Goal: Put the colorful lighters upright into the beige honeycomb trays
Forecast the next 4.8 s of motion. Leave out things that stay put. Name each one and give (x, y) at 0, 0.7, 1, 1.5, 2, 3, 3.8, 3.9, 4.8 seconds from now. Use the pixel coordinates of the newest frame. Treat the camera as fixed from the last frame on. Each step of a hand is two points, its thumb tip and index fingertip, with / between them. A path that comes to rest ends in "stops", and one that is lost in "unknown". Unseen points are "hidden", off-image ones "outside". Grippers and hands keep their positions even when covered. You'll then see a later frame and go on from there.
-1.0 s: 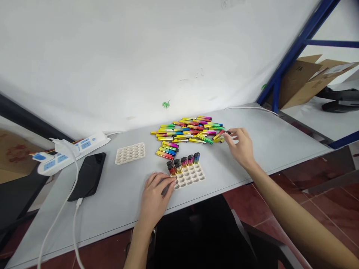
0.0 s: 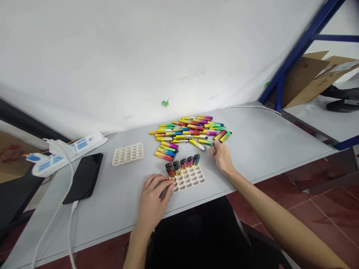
yellow gradient lighter: (213, 149) (213, 148) (215, 150) (185, 168) stops
yellow lighter with white label: (197, 144) (197, 144) (197, 144) (197, 144) (197, 144) (202, 145) hidden hidden (212, 149)
left hand: (171, 185)/(174, 183) (171, 186)/(175, 183) (171, 186)/(174, 183) (171, 185)/(174, 183) (172, 185)/(174, 183) (171, 186)/(174, 183) (171, 185)/(174, 182) (171, 185)/(174, 182) (167, 180)/(160, 167)
right hand: (214, 139)/(218, 154) (213, 143)/(209, 151) (211, 152)/(213, 149) (186, 172)/(184, 168) (190, 170)/(183, 165) (203, 140)/(205, 142) unknown

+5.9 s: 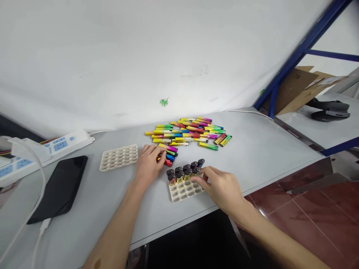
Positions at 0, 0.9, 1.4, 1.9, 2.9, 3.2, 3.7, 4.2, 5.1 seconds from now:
green and gold lighter: (208, 146) (214, 129) (202, 139) (204, 138) (208, 141) (206, 142) (215, 166) (200, 170) (201, 170)
green and gold lighter: (226, 140) (226, 140) (226, 140) (226, 140) (226, 140) (226, 140) (226, 140) (226, 140) (228, 154)
right hand: (194, 175)/(203, 180) (210, 128)/(212, 130) (198, 135)/(199, 137) (205, 132)/(197, 143) (208, 134)/(209, 148) (208, 133)/(201, 145) (217, 166)/(214, 161) (204, 174)/(203, 167) (230, 158)/(227, 154)

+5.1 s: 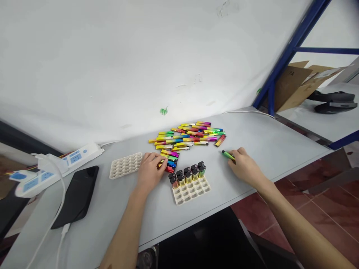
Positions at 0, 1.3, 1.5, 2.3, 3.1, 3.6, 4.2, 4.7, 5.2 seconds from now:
green and gold lighter: (229, 155) (208, 150) (208, 150) (204, 168) (177, 190) stops
blue and gold lighter: (171, 164) (171, 164) (171, 164) (168, 165) (168, 164) (167, 166) (173, 159) (190, 146) (203, 141)
left hand: (165, 160)/(166, 161) (164, 160)/(166, 161) (165, 160)/(166, 161) (161, 166)/(165, 164) (164, 166)/(167, 162) (163, 167)/(166, 165) (167, 159)/(171, 159) (173, 160)/(172, 155) (173, 171)/(169, 165)
right hand: (231, 159)/(228, 155) (206, 140)/(207, 156) (207, 141)/(207, 156) (208, 169)/(211, 158) (179, 195)/(177, 191) (184, 185)/(181, 180) (182, 156)/(181, 153) (192, 140)/(194, 141) (203, 129)/(201, 145)

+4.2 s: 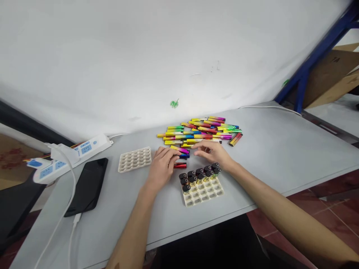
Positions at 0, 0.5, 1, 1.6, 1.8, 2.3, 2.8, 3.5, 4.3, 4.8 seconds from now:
blue and gold lighter: (183, 155) (202, 143) (217, 139) (216, 141) (216, 141) (216, 143) (229, 165) (194, 187) stops
red and gold lighter: (179, 166) (179, 164) (176, 165) (176, 163) (176, 163) (176, 163) (179, 162) (180, 160) (179, 152) (217, 141)
left hand: (177, 155)/(181, 156) (183, 157)/(182, 152) (182, 169)/(178, 162) (180, 164)/(178, 161) (180, 164)/(178, 161) (179, 164)/(179, 161) (182, 164)/(179, 161) (183, 162)/(184, 157) (183, 158)/(178, 147) (175, 158)/(180, 152)
right hand: (194, 153)/(191, 150) (206, 137)/(207, 138) (219, 125)/(214, 142) (216, 129)/(215, 144) (216, 131)/(216, 144) (219, 133)/(211, 142) (231, 167)/(231, 155) (196, 194)/(195, 190) (186, 148)/(186, 146) (214, 134)/(209, 135)

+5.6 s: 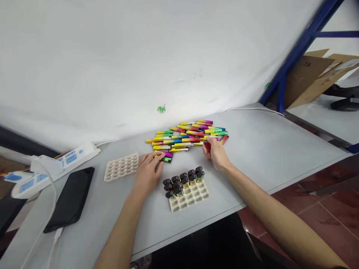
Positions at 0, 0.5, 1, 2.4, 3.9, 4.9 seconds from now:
red and gold lighter: (207, 146) (207, 146) hidden (187, 189) stops
green and gold lighter: (167, 159) (167, 159) (165, 161) (167, 161) (202, 147) (206, 145)
magenta and gold lighter: (165, 154) (165, 154) (165, 154) hidden (164, 162) (167, 162)

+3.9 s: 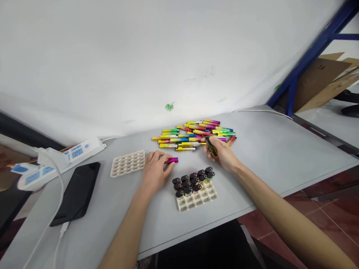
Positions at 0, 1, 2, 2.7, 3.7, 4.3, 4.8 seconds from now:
green and gold lighter: (211, 147) (216, 145) (217, 146) (219, 152) (206, 185) stops
magenta and gold lighter: (171, 160) (174, 160) (174, 159) (169, 155) (175, 156) (178, 157) (186, 151)
right hand: (209, 137)/(203, 143) (219, 132)/(212, 150) (215, 135)/(217, 152) (218, 149)/(218, 151) (215, 189)/(207, 181) (211, 148)/(209, 151) (191, 148)/(192, 149)

